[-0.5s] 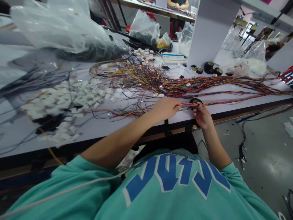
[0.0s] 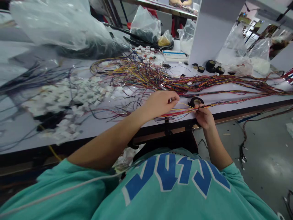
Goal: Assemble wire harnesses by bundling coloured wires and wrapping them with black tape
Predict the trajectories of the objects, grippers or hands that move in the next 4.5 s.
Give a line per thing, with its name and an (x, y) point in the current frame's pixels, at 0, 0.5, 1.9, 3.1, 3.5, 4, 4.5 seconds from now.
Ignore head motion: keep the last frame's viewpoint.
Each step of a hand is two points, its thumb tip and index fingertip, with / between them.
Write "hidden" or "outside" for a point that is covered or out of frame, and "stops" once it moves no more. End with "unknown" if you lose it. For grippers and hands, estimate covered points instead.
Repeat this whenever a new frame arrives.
bundle of coloured wires with white connectors: (189, 110) (191, 110) (188, 109) (186, 111) (185, 109) (186, 113) (186, 116)
left hand: (177, 103)/(178, 102) (188, 108)/(185, 112) (159, 103)/(159, 106) (131, 113)/(131, 110) (121, 110)/(124, 112) (124, 128)/(128, 131) (118, 129)/(118, 127)
right hand: (197, 108)/(201, 106) (197, 111)/(201, 106) (198, 107)/(201, 106) (198, 108)/(202, 106) (198, 108)/(203, 106) (204, 104)/(207, 103) (216, 99)/(213, 109)

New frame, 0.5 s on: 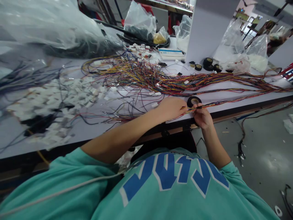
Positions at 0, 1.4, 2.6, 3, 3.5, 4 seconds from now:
bundle of coloured wires with white connectors: (189, 109) (185, 109) (183, 110) (182, 108) (184, 113) (184, 116)
left hand: (186, 108)/(182, 111) (155, 103)/(155, 107) (126, 115)/(126, 111) (115, 112)/(119, 114) (119, 130)/(124, 133) (113, 131)/(113, 129)
right hand: (195, 110)/(199, 105) (195, 106)/(199, 105) (196, 107)/(200, 105) (196, 107)/(201, 106) (202, 103)/(205, 102) (214, 98)/(211, 108)

